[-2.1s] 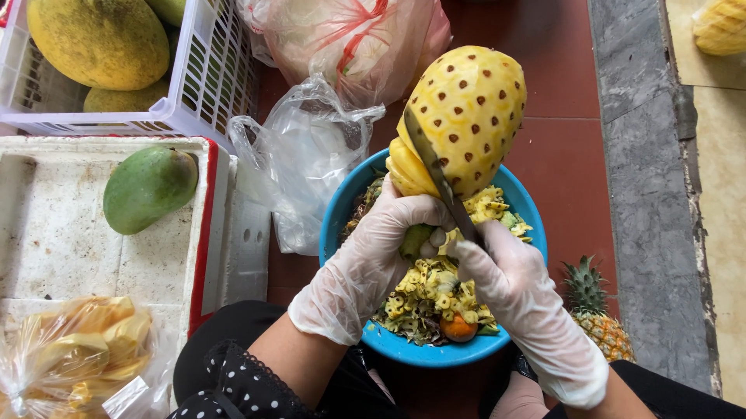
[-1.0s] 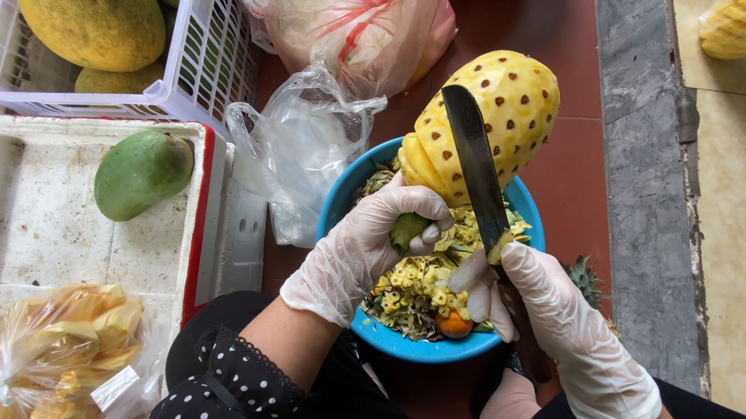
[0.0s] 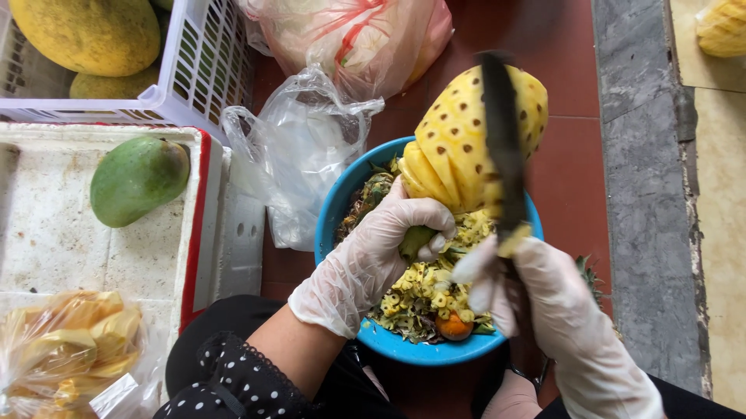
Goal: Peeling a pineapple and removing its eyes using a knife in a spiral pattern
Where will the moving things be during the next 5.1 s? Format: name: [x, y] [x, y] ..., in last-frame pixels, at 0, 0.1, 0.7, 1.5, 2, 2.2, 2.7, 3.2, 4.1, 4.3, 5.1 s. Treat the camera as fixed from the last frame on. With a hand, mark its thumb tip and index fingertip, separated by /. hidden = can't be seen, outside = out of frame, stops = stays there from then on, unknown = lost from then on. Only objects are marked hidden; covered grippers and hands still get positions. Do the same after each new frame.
peeled pineapple: [473, 140] [469, 132] [454, 115] [452, 123] [441, 125] [444, 124] [448, 131] [455, 129] [463, 123] [469, 123] [470, 134]
knife with dark blade and wooden handle: [512, 215] [516, 223] [469, 248] [466, 233] [499, 225] [470, 249] [487, 241] [466, 255] [466, 253] [464, 250] [502, 256]
left hand: [441, 225]/[450, 183] [434, 213]/[440, 200] [412, 201]/[425, 191] [423, 210]/[430, 197] [415, 200]/[426, 193] [413, 202]/[421, 193] [416, 203]/[431, 198] [416, 208]/[433, 201] [421, 211]/[438, 205] [426, 215]/[438, 218] [424, 219]/[431, 230]
right hand: [517, 234]/[470, 264] [521, 252]/[482, 268] [467, 279]/[480, 266] [459, 261]/[474, 260] [513, 258]/[477, 278] [479, 280]/[476, 289] [508, 263]/[488, 276] [467, 289]/[464, 278] [462, 280]/[461, 268] [465, 283]/[463, 278] [526, 273]/[461, 308]

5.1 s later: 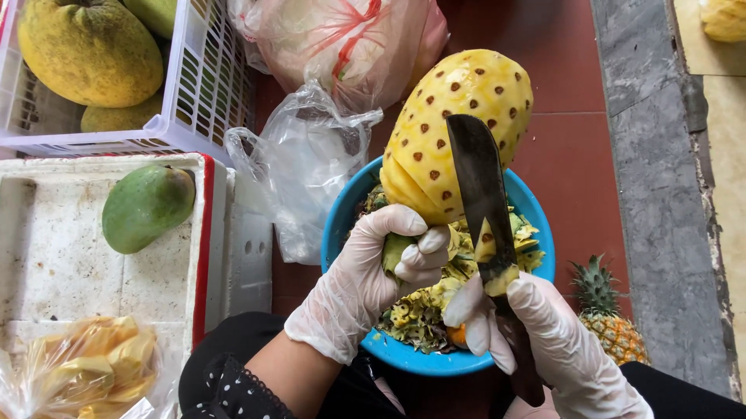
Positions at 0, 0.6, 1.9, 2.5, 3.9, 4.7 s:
peeled pineapple: [455, 136] [473, 154] [473, 147] [479, 146] [472, 158] [473, 161]
left hand: [414, 225]/[421, 237] [422, 243]/[440, 245] [428, 241]/[439, 198] [426, 252]/[434, 185] [419, 256]/[443, 190] [420, 258]/[440, 185]
right hand: [519, 276]/[458, 313] [513, 278]/[458, 311] [495, 303]/[501, 283] [491, 297]/[493, 281] [528, 272]/[474, 306] [520, 268]/[470, 301]

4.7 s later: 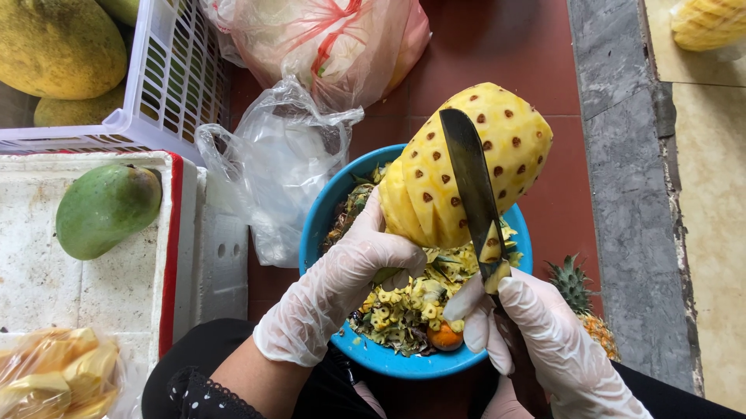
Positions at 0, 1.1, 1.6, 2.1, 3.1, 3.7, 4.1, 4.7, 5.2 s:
peeled pineapple: [464, 165] [438, 150] [441, 146] [451, 150] [463, 160] [474, 170] [463, 159] [469, 160] [493, 174]
knife with dark blade and wooden handle: [492, 254] [449, 261] [454, 247] [453, 219] [486, 249] [487, 231] [535, 224] [478, 243] [492, 214]
left hand: [410, 266]/[429, 189] [408, 241]/[381, 150] [405, 239]/[378, 145] [430, 237]/[382, 144] [415, 249]/[408, 154] [441, 253]/[409, 152] [418, 234]/[397, 137] [420, 242]/[403, 143] [434, 245]/[426, 153]
right hand: [511, 276]/[459, 307] [453, 300]/[458, 297] [453, 282]/[458, 278] [448, 247]/[442, 248] [506, 258]/[450, 294] [503, 241]/[448, 280] [527, 255]/[470, 270] [476, 284]/[474, 284] [490, 247]/[471, 252]

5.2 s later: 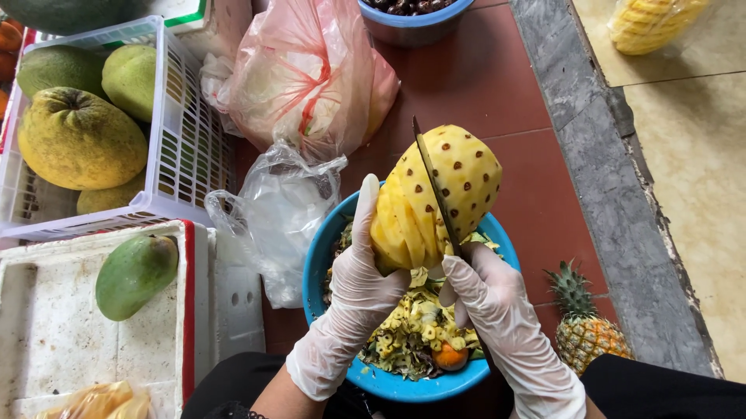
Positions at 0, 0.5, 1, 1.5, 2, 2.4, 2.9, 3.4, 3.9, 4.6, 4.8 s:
peeled pineapple: [435, 196] [421, 192] [426, 198] [432, 207] [417, 194] [416, 191] [433, 202] [446, 213] [448, 215] [425, 221] [425, 221]
knife with dark blade and wooden handle: [450, 230] [471, 257] [464, 258] [465, 254] [455, 255] [445, 261] [447, 254] [461, 253] [457, 284] [471, 272] [469, 271]
left hand: [401, 266]/[370, 187] [397, 270]/[365, 185] [401, 267]/[367, 187] [402, 268]/[364, 185] [379, 260]/[363, 181] [379, 256]/[360, 181] [380, 264]/[381, 192] [394, 262]/[406, 208] [398, 285]/[373, 215] [377, 290]/[361, 212] [377, 290]/[363, 212]
right hand: [449, 260]/[442, 269] [491, 266]/[437, 304] [480, 264]/[433, 303] [477, 257]/[442, 238] [461, 279]/[445, 298] [445, 297]/[450, 304] [448, 285]/[442, 299] [456, 271]/[440, 275] [462, 326]/[455, 323] [492, 282]/[447, 323] [487, 277]/[444, 318]

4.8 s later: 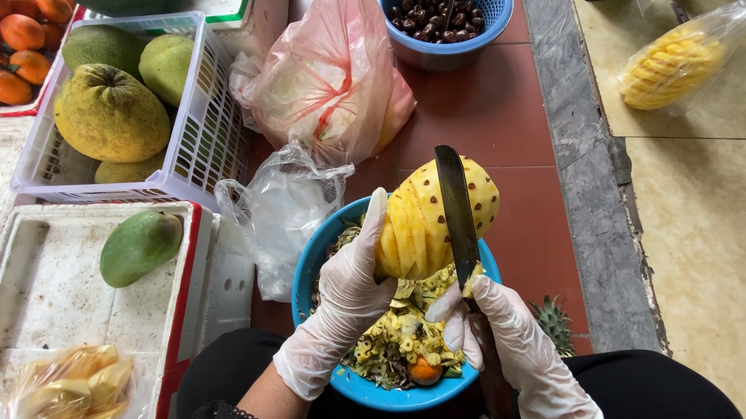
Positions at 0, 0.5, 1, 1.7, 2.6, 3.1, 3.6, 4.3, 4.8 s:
peeled pineapple: [434, 216] [433, 221] [414, 222] [421, 223] [456, 245] [449, 262] [414, 216] [422, 228] [435, 233]
knife with dark blade and wooden handle: [469, 270] [462, 263] [453, 258] [457, 283] [487, 243] [502, 220] [474, 284] [467, 290] [466, 279]
left hand: [380, 277]/[379, 199] [386, 270]/[381, 202] [375, 250]/[384, 201] [377, 251]/[380, 203] [409, 294]/[387, 209] [414, 320]/[384, 223] [415, 297]/[391, 237] [405, 276]/[399, 248] [412, 273]/[420, 254]
right hand: [484, 276]/[439, 312] [474, 257]/[436, 284] [457, 230]/[428, 248] [455, 275]/[432, 311] [511, 243]/[470, 248] [525, 230]/[478, 229] [491, 325]/[476, 305] [464, 324]/[477, 307] [464, 311]/[471, 308]

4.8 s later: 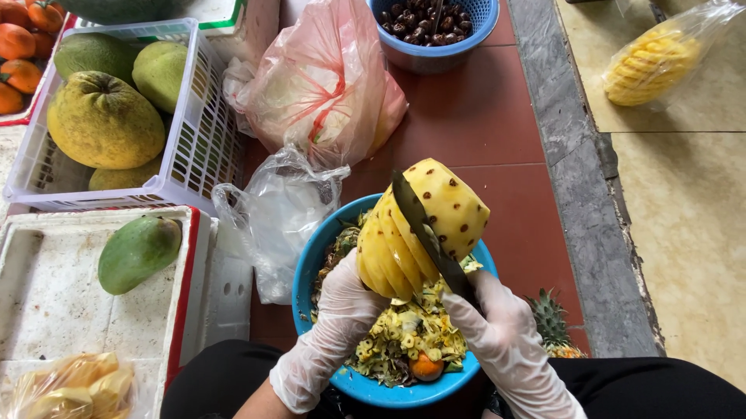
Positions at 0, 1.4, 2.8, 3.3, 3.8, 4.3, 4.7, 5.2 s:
peeled pineapple: [421, 228] [426, 237] [435, 242] [411, 219] [413, 219] [420, 218] [413, 220] [416, 222]
knife with dark blade and wooden handle: [450, 270] [477, 281] [483, 279] [446, 293] [442, 276] [440, 254] [457, 270] [455, 267]
left hand: [399, 268]/[407, 250] [403, 300]/[399, 266] [388, 281]/[390, 260] [378, 265]/[376, 248] stops
right hand: [448, 299]/[456, 299] [496, 299]/[451, 333] [495, 296]/[452, 319] [452, 335]/[453, 329] [435, 310]/[447, 307] [425, 278]/[433, 267] [474, 276]/[430, 312] [469, 274]/[427, 306]

